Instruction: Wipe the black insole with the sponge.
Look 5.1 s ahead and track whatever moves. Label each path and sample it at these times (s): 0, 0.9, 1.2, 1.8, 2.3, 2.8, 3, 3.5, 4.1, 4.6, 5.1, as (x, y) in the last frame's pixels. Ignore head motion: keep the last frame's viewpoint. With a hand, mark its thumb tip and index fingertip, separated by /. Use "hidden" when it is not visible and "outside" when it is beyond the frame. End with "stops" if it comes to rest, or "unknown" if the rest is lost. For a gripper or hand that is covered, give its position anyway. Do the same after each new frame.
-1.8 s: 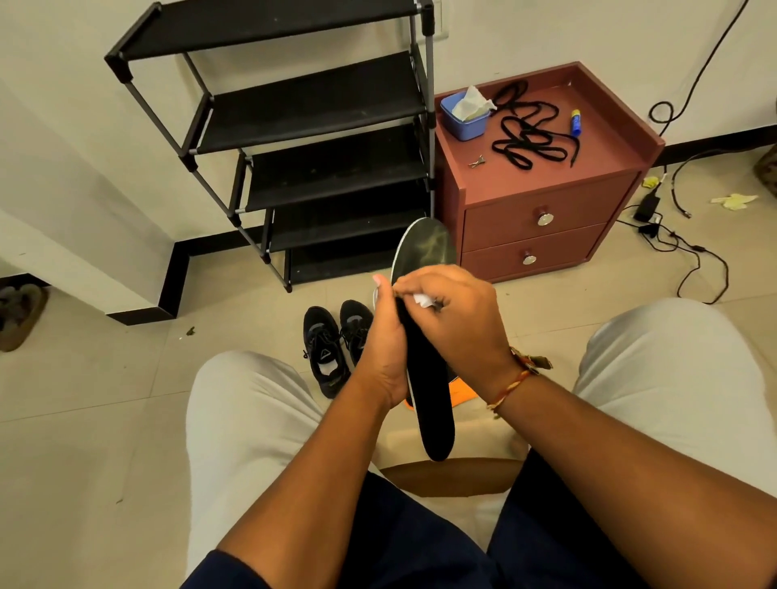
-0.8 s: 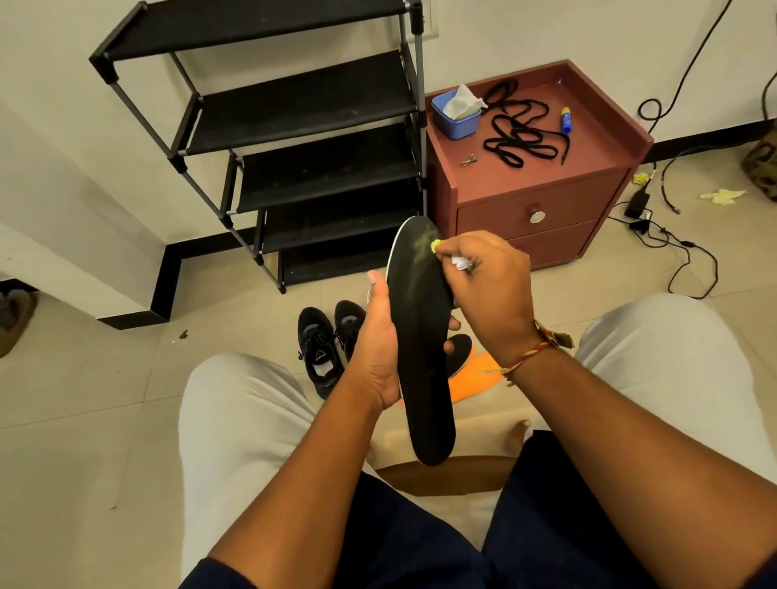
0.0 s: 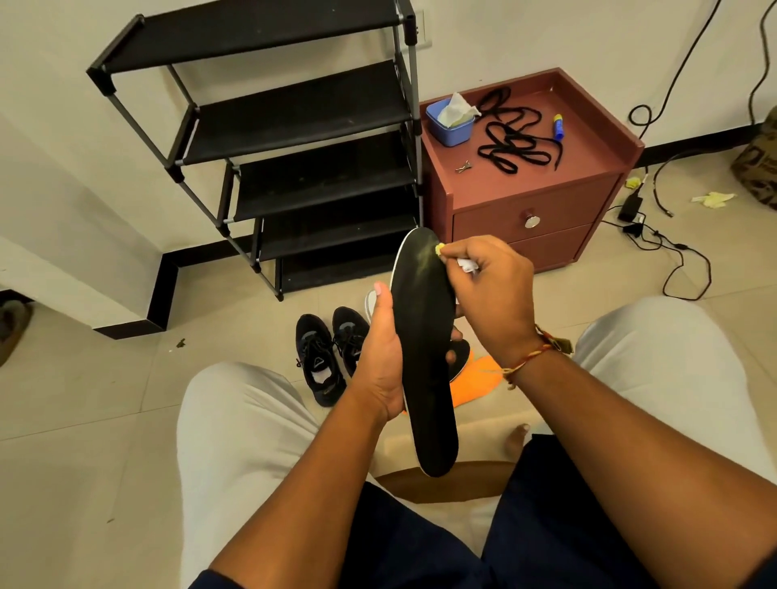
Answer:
black insole with white edge: (426, 346) (421, 347) (423, 345) (425, 347) (425, 345) (422, 346) (416, 347) (415, 339) (414, 340) (426, 348) (397, 344)
yellow and white sponge wad: (455, 259) (424, 282) (453, 255) (462, 254) (468, 251) (453, 259) (431, 273) (461, 256) (438, 263) (455, 254) (386, 322)
left hand: (381, 280)/(456, 299) (386, 284)/(445, 297) (393, 286)/(451, 306) (405, 291)/(453, 309) (408, 294)/(452, 312) (407, 292)/(447, 309) (399, 288)/(444, 298) (381, 280)/(447, 298) (376, 280)/(439, 293) (400, 289)/(454, 306) (346, 281)/(422, 288)
right hand: (451, 255)/(444, 248) (417, 277)/(412, 270) (445, 249)/(442, 244) (457, 247)/(451, 241) (461, 244)/(455, 240) (446, 253)/(441, 244) (425, 269)/(419, 260) (456, 251)/(451, 247) (434, 263)/(432, 246) (454, 250)/(448, 236) (382, 320)/(371, 312)

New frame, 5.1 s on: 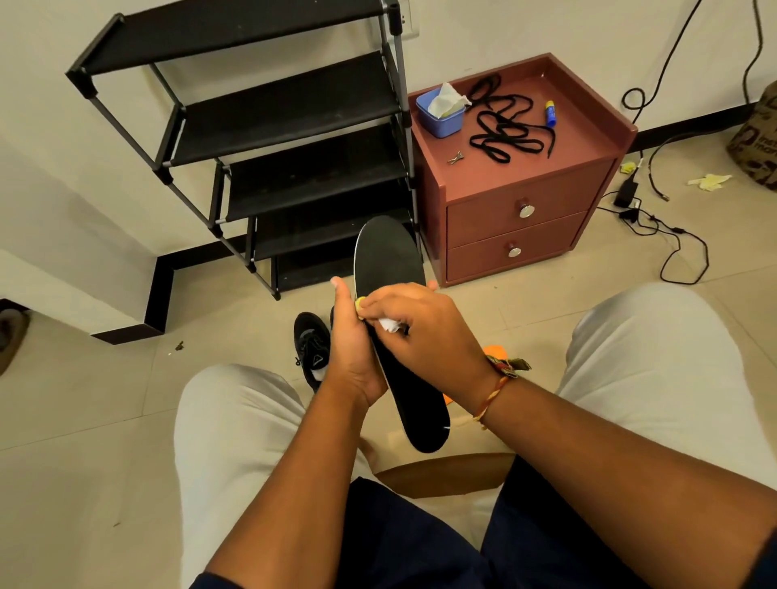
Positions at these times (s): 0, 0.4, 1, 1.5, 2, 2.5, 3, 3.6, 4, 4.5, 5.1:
black insole with white edge: (391, 340) (405, 333) (376, 319) (411, 338) (419, 345) (404, 339) (398, 328) (411, 336) (421, 345) (414, 341) (324, 306)
yellow and white sponge wad: (379, 318) (412, 275) (371, 335) (441, 253) (430, 246) (395, 287) (410, 274) (411, 273) (433, 249) (417, 260) (388, 364)
left hand: (337, 279)/(414, 283) (358, 276)/(421, 279) (324, 274)/(401, 276) (371, 278)/(431, 291) (393, 283)/(442, 299) (366, 276)/(424, 286) (346, 273)/(413, 275) (367, 277)/(428, 282) (387, 283)/(452, 298) (376, 279)/(434, 290) (255, 296)/(315, 257)
right hand: (374, 317)/(363, 309) (421, 283)/(410, 267) (372, 335)/(359, 334) (441, 255)/(436, 243) (436, 245)/(426, 234) (398, 287)/(385, 277) (418, 285)/(409, 270) (413, 277)/(404, 264) (434, 249)/(422, 239) (422, 261)/(408, 252) (386, 374)/(378, 372)

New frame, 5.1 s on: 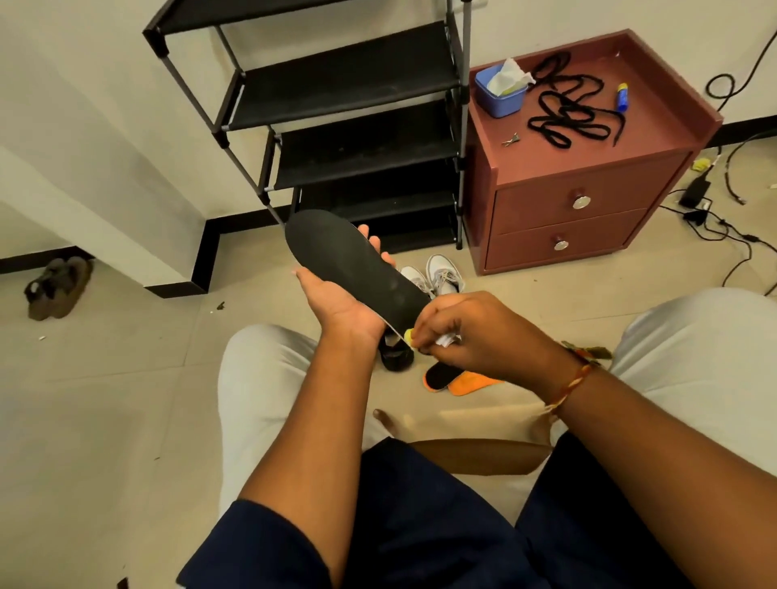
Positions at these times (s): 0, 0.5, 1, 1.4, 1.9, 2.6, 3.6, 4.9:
black insole with white edge: (368, 277) (394, 290) (385, 276) (380, 274) (415, 276) (438, 305) (431, 310) (438, 303)
yellow and white sponge wad: (427, 339) (445, 299) (426, 316) (442, 303) (435, 289) (431, 290) (489, 245) (472, 272)
left hand: (304, 260)/(364, 228) (337, 257)/(398, 234) (332, 249)/(408, 230) (323, 251)/(394, 226) (364, 242)/(439, 239) (394, 245)/(464, 255) (376, 259)/(440, 267) (411, 280)/(413, 279)
right hand: (425, 349)/(417, 346) (446, 299)/(435, 296) (424, 318)/(413, 312) (445, 302)/(435, 297) (436, 285)/(426, 278) (431, 288)/(418, 282) (490, 249)/(480, 237) (474, 271)/(471, 267)

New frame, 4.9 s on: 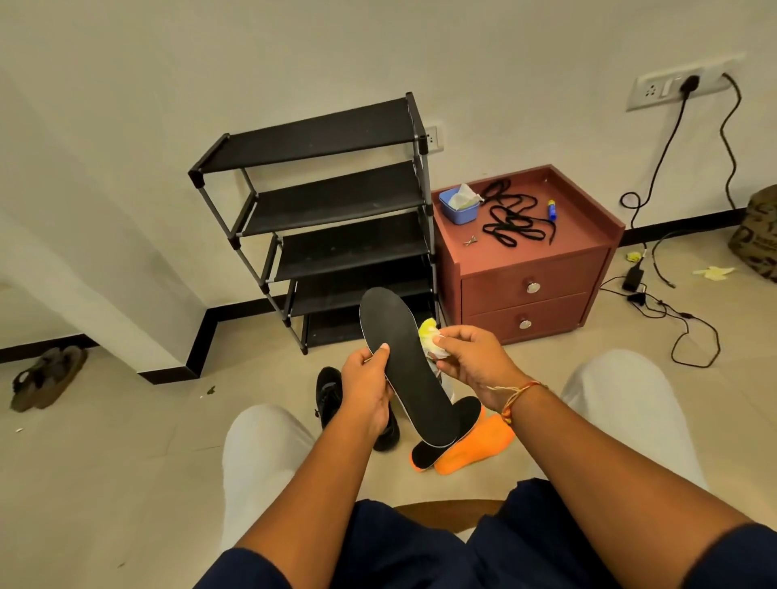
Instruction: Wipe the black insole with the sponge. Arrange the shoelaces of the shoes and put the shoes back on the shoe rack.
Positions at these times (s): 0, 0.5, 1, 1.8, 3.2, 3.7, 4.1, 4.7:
black insole with white edge: (407, 364) (429, 266) (436, 288) (427, 343) (401, 463) stops
yellow and white sponge wad: (431, 339) (458, 219) (455, 184) (457, 202) stops
white and grey sneaker: (428, 359) (428, 359) (428, 359) (428, 359) (428, 359) (423, 354) (427, 339) (399, 322)
left hand: (387, 349)/(389, 349) (414, 256)/(420, 253) (418, 269)/(424, 268) (413, 330)/(413, 322) (389, 449)/(383, 445) (425, 392)/(425, 391) (427, 359)/(419, 369) (378, 346)/(374, 327)
right hand: (435, 340)/(433, 337) (457, 227)/(462, 224) (458, 187)/(460, 188) (437, 313)/(441, 319) (424, 430)/(426, 440) (441, 382)/(453, 379) (450, 372)/(462, 374) (415, 354)/(432, 340)

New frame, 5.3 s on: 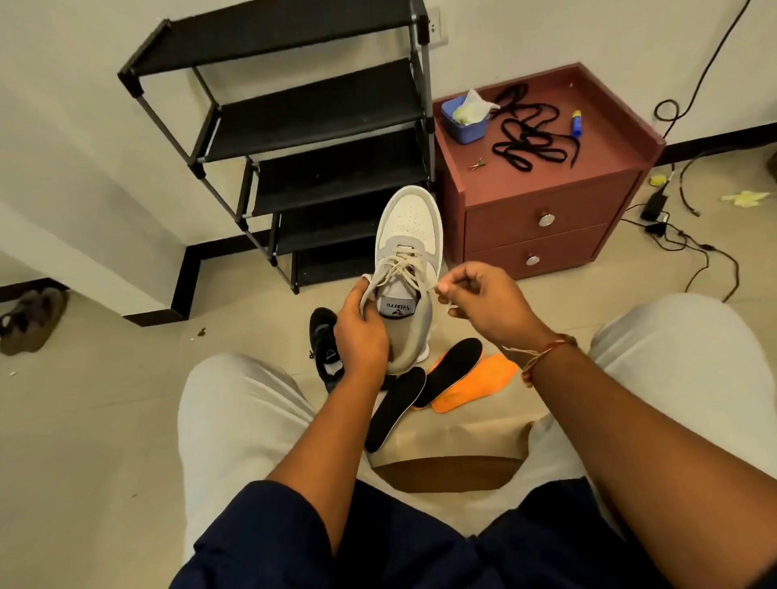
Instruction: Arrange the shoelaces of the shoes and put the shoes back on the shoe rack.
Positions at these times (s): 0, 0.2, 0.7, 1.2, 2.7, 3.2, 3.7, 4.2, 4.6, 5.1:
white and grey sneaker: (404, 277) (385, 283) (430, 290) (435, 308) (410, 308) (415, 314) (410, 309) (411, 315) (419, 308) (432, 294)
left hand: (366, 296)/(364, 276) (350, 302)/(347, 285) (387, 306)/(384, 278) (395, 318)/(403, 285) (404, 305)/(384, 278) (412, 305)/(406, 296) (410, 290)/(403, 285) (397, 289)/(377, 282) (442, 305)/(439, 270) (437, 319)/(443, 309)
right hand: (442, 288)/(441, 290) (460, 254)/(454, 259) (407, 287)/(410, 284) (426, 263)/(421, 266) (427, 300)/(435, 287) (426, 296)/(443, 276) (420, 289)/(424, 270) (428, 294)/(417, 278) (432, 292)/(428, 276) (452, 275)/(446, 257)

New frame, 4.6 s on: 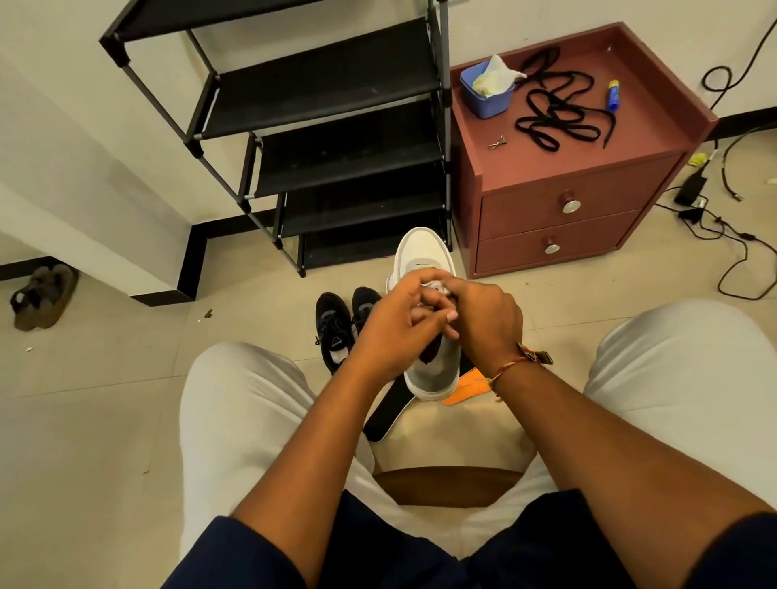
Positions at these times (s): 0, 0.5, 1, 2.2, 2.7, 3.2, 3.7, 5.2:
white and grey sneaker: (427, 312) (443, 295) (429, 301) (399, 315) (402, 304) (404, 305) (400, 304) (446, 294)
left hand: (452, 313)/(451, 275) (446, 326)/(454, 314) (420, 311)/(368, 292) (385, 326)/(380, 326) (389, 322)/(380, 322) (382, 321)/(380, 319) (382, 319)/(379, 318) (398, 292)/(396, 290)
right hand: (442, 293)/(439, 274) (465, 275)/(459, 253) (453, 275)/(448, 253) (415, 280)/(405, 274) (407, 329)/(386, 305) (434, 284)/(447, 287) (417, 313)/(429, 307) (459, 302)/(468, 306)

